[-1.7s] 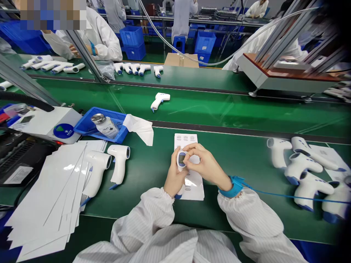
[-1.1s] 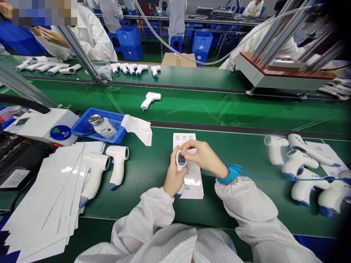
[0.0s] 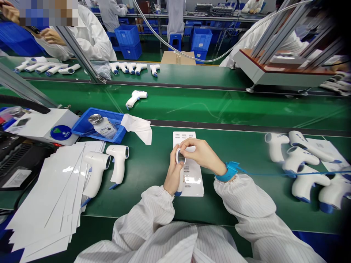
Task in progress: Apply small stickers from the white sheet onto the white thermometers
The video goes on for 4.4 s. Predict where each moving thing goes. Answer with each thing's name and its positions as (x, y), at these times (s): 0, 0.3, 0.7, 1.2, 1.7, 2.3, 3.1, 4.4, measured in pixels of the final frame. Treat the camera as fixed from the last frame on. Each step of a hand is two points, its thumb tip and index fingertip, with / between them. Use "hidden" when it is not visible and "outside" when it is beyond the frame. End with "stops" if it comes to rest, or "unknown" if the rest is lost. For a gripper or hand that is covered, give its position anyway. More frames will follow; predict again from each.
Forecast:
white and blue infrared thermometer: (180, 167) (180, 167) (180, 167) (179, 167) (179, 163) (180, 166) (178, 157) (183, 97)
white and blue infrared thermometer: (276, 145) (276, 145) (276, 145) (276, 145) (276, 145) (276, 145) (276, 145) (191, 168)
left hand: (182, 160)/(177, 145) (181, 161)/(177, 145) (182, 162)/(178, 145) (178, 153)/(178, 148) (179, 156)/(176, 146) (188, 170)/(177, 145) (193, 171)/(167, 138) (186, 153)/(167, 141)
right hand: (183, 151)/(183, 153) (184, 151)/(183, 153) (184, 151)/(182, 153) (184, 147)/(184, 148) (185, 156)/(188, 159) (180, 161)/(182, 147) (177, 164)/(173, 156) (186, 182)/(183, 165)

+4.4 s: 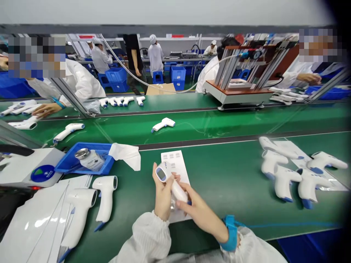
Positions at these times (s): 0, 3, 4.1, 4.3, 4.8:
white and blue infrared thermometer: (173, 186) (163, 188) stops
left hand: (172, 173)/(155, 164) (176, 184)/(167, 167) stops
right hand: (175, 203)/(172, 185) (169, 177)/(170, 175) (170, 174)/(170, 174) stops

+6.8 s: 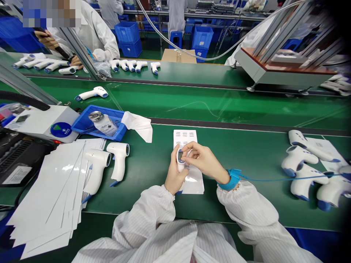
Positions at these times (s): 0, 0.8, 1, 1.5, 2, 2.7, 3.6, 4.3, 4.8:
left hand: (187, 169)/(179, 145) (187, 170)/(179, 144) (187, 170)/(178, 145) (186, 162)/(178, 145) (183, 159)/(177, 145) (183, 160)/(178, 145) (183, 151)/(182, 147) stops
right hand: (184, 159)/(183, 153) (182, 155)/(183, 150) (182, 154)/(184, 150) (182, 154)/(183, 150) (181, 154)/(183, 150) (182, 151)/(184, 150) (182, 146)/(184, 149) (187, 154)/(189, 158) (188, 153)/(192, 148)

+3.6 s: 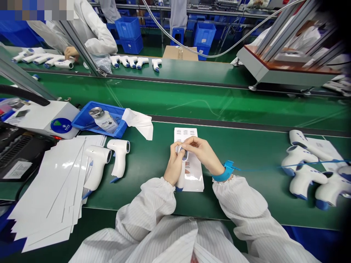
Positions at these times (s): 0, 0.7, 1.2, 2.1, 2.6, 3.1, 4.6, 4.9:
white and blue infrared thermometer: (182, 163) (180, 157) (181, 162) (184, 170) (186, 170) (185, 172) (182, 162) (182, 162)
left hand: (184, 149)/(183, 145) (182, 150)/(181, 143) (182, 148)/(180, 143) (190, 177)/(187, 144) (192, 178)/(188, 144) (186, 165)/(181, 146) stops
right hand: (182, 144)/(184, 147) (188, 152)/(190, 155) (189, 151)/(192, 146) (185, 165)/(184, 148) (189, 150)/(187, 151) (191, 150)/(183, 148) (191, 157)/(193, 160) (187, 160)/(196, 146)

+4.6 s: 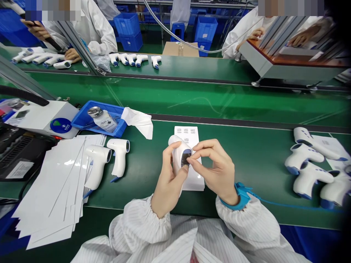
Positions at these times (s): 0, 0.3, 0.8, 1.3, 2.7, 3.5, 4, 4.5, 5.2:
white and blue infrared thermometer: (180, 163) (181, 163) (183, 168) (183, 166) (180, 85) stops
white and blue infrared thermometer: (301, 155) (301, 155) (301, 155) (301, 155) (306, 154) (177, 164) (181, 165) stops
left hand: (185, 164)/(180, 146) (187, 164)/(181, 145) (188, 179)/(180, 143) (189, 181)/(183, 144) (179, 149)/(177, 145) (183, 152)/(166, 137) (189, 157)/(177, 141) unknown
right hand: (190, 157)/(192, 160) (186, 160)/(196, 146) (199, 149)/(208, 139) (180, 165)/(180, 137) (288, 148)/(302, 148) (174, 196)/(172, 182) (192, 162)/(189, 160) (190, 164)/(190, 166) (187, 149)/(186, 151)

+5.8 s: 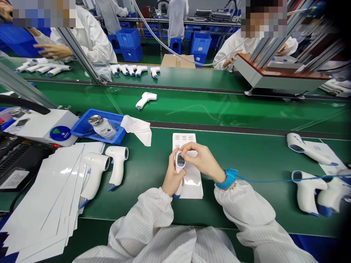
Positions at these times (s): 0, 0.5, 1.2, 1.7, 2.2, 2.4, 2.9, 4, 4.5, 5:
white and blue infrared thermometer: (179, 169) (179, 170) (179, 170) (179, 170) (179, 166) (179, 163) (177, 170) (190, 108) (178, 102) (178, 102)
white and blue infrared thermometer: hidden hidden hidden hidden hidden hidden (221, 65) (221, 65) (230, 100) (218, 109)
right hand: (184, 154)/(183, 156) (184, 154)/(183, 156) (184, 155)/(183, 155) (184, 154)/(183, 155) (186, 150)/(186, 153) (185, 156)/(188, 159) (187, 153)/(191, 147) (190, 118)/(193, 113) (232, 106)/(237, 105) (220, 110)/(221, 107)

